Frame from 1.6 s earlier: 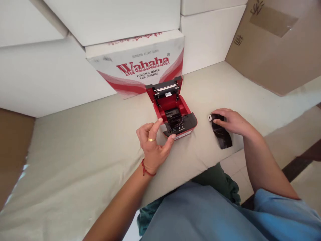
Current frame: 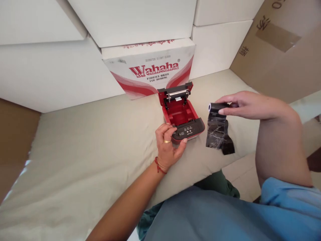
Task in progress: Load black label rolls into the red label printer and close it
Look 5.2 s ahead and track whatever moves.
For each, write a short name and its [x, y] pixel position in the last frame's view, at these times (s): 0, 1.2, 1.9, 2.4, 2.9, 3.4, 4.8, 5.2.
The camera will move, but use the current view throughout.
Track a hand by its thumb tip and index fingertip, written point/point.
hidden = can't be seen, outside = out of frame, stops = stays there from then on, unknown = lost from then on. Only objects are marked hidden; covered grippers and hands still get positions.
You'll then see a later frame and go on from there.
black label roll: [218, 117] [212, 136] stops
black label roll: [228, 145] [211, 132] [181, 119] [190, 126] [190, 126] [190, 126] [180, 125] [182, 124]
left hand: [184, 138]/[177, 129] [184, 138]/[178, 128] [184, 141]/[192, 134] [184, 141]/[192, 134] [184, 142]/[190, 133] [169, 132]/[167, 121] [173, 129]/[163, 109] [173, 129]/[163, 109]
right hand: [217, 114]/[209, 113] [212, 123]/[209, 115] [181, 114]/[172, 108] [195, 85]/[185, 86] [201, 114]/[190, 117] [204, 123]/[191, 122] [170, 109]/[172, 114] [179, 110]/[177, 115]

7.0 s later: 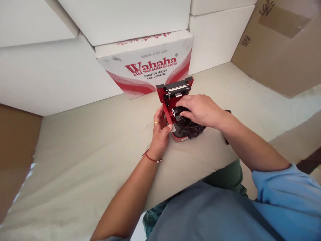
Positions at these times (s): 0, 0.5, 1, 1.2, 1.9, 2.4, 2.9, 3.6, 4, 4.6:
red and black label printer: [179, 110] [179, 110] [179, 110] [179, 110] [183, 115] [183, 116] [182, 117] [182, 117] [181, 114] [180, 111]
left hand: [172, 125]/[163, 107] [172, 125]/[163, 107] [170, 126]/[163, 111] [184, 142]/[185, 130] [182, 138]/[189, 133] [177, 136]/[169, 117] [173, 133]/[172, 120] [174, 127]/[161, 111] [173, 126]/[164, 115] [173, 126]/[164, 114]
right hand: [182, 112]/[174, 109] [181, 109]/[176, 110] [195, 134]/[189, 134] [196, 137]/[190, 135] [204, 96]/[191, 106] [200, 112]/[192, 117] [196, 112]/[188, 114] [203, 133]/[194, 129] [204, 113]/[198, 126] [185, 112]/[181, 110]

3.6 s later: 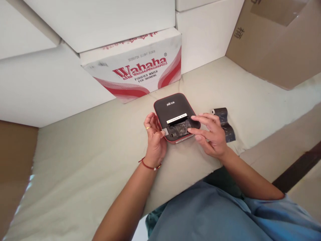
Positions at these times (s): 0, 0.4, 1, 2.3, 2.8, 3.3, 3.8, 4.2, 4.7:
red and black label printer: [175, 118] [174, 115] [173, 113] [173, 113] [173, 113] [173, 113] [173, 113] [173, 112] [174, 117]
black label roll: [179, 128] [179, 128] [176, 122] [205, 152] stops
black label roll: [223, 121] [223, 121] [223, 121] [230, 121] [176, 116] [173, 120] stops
left hand: [166, 130]/[153, 114] [167, 129]/[157, 118] [167, 129]/[157, 117] [166, 129]/[158, 117] [166, 129]/[157, 117] [166, 129]/[158, 117] [178, 139]/[180, 133] [177, 138]/[179, 133] [176, 139]/[175, 129]
right hand: [197, 135]/[187, 131] [192, 116]/[189, 128] [179, 113]/[175, 111] [235, 120]/[225, 113] [181, 111]/[169, 108] [181, 117]/[174, 114] [195, 130]/[185, 121] [185, 74]/[177, 62] [189, 122]/[182, 116]

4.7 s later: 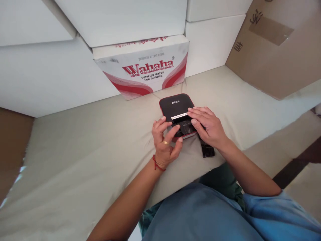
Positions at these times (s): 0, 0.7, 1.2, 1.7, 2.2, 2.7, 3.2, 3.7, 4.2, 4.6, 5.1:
black label roll: [208, 149] [208, 149] [208, 149] [208, 149] [208, 149] [208, 149] [217, 142] [181, 116] [179, 121] stops
black label roll: [184, 127] [184, 127] [184, 127] [180, 117] [203, 115] [225, 135] [224, 146] stops
left hand: [179, 137]/[179, 127] [167, 125]/[150, 108] [169, 124]/[156, 107] [169, 125]/[161, 110] [169, 125]/[161, 110] [168, 125]/[160, 111] [169, 126]/[161, 111] [169, 126]/[161, 110] [170, 126]/[162, 110] [173, 136]/[167, 120] [178, 137]/[184, 131]
right hand: [192, 121]/[185, 115] [195, 127]/[187, 121] [197, 122]/[191, 128] [178, 109]/[177, 112] [205, 115]/[206, 107] [210, 124]/[206, 122] [214, 139]/[207, 133] [182, 111]/[173, 106] [183, 114]/[178, 114] [198, 137]/[189, 133] [203, 107]/[193, 106]

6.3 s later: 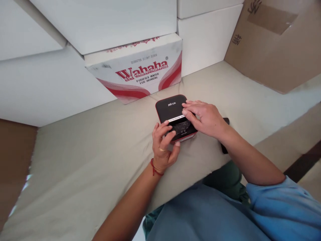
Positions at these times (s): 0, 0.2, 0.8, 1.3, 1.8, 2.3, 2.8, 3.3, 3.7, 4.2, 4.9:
black label roll: [182, 127] [182, 127] [182, 127] [182, 127] [182, 127] [176, 120] [176, 119] [217, 128] [205, 143] stops
black label roll: [225, 134] [225, 134] [225, 134] [225, 134] [225, 134] [225, 134] [225, 134] [225, 134] [225, 134] [224, 131] [179, 120]
left hand: [176, 141]/[176, 133] [163, 137]/[157, 121] [162, 132]/[155, 121] [167, 130]/[149, 109] [167, 130]/[157, 113] stops
right hand: [183, 112]/[178, 112] [185, 111]/[179, 111] [190, 123]/[182, 126] [194, 138]/[186, 135] [183, 112]/[181, 116] [180, 114]/[174, 110] [179, 114]/[173, 112] [226, 118]/[217, 110] [207, 131]/[202, 128] [221, 123]/[217, 118] [179, 114]/[173, 110]

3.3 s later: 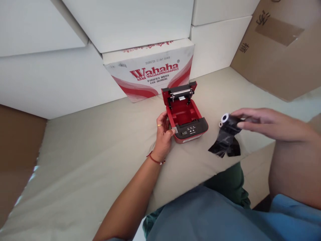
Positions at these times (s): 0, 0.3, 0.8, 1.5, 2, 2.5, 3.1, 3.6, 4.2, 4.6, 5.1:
black label roll: [228, 130] [212, 144] stops
black label roll: [233, 148] [233, 148] [231, 134] [190, 120] [185, 119] [190, 128] stops
left hand: [176, 130]/[168, 112] [176, 130]/[168, 113] [176, 130]/[167, 113] [176, 129]/[168, 113] [176, 129]/[167, 112] [180, 138]/[177, 125] [184, 139]/[189, 133] [184, 140]/[190, 133] [172, 130]/[175, 118] [175, 127]/[155, 107] [175, 128]/[163, 111]
right hand: [237, 120]/[226, 113] [214, 133]/[209, 130] [227, 127]/[223, 121] [189, 115]/[182, 110] [185, 113]/[177, 109] [203, 139]/[192, 135] [199, 82]/[190, 77] [200, 120]/[193, 118] [192, 127]/[191, 116] [197, 143]/[187, 135] [190, 114]/[184, 116]

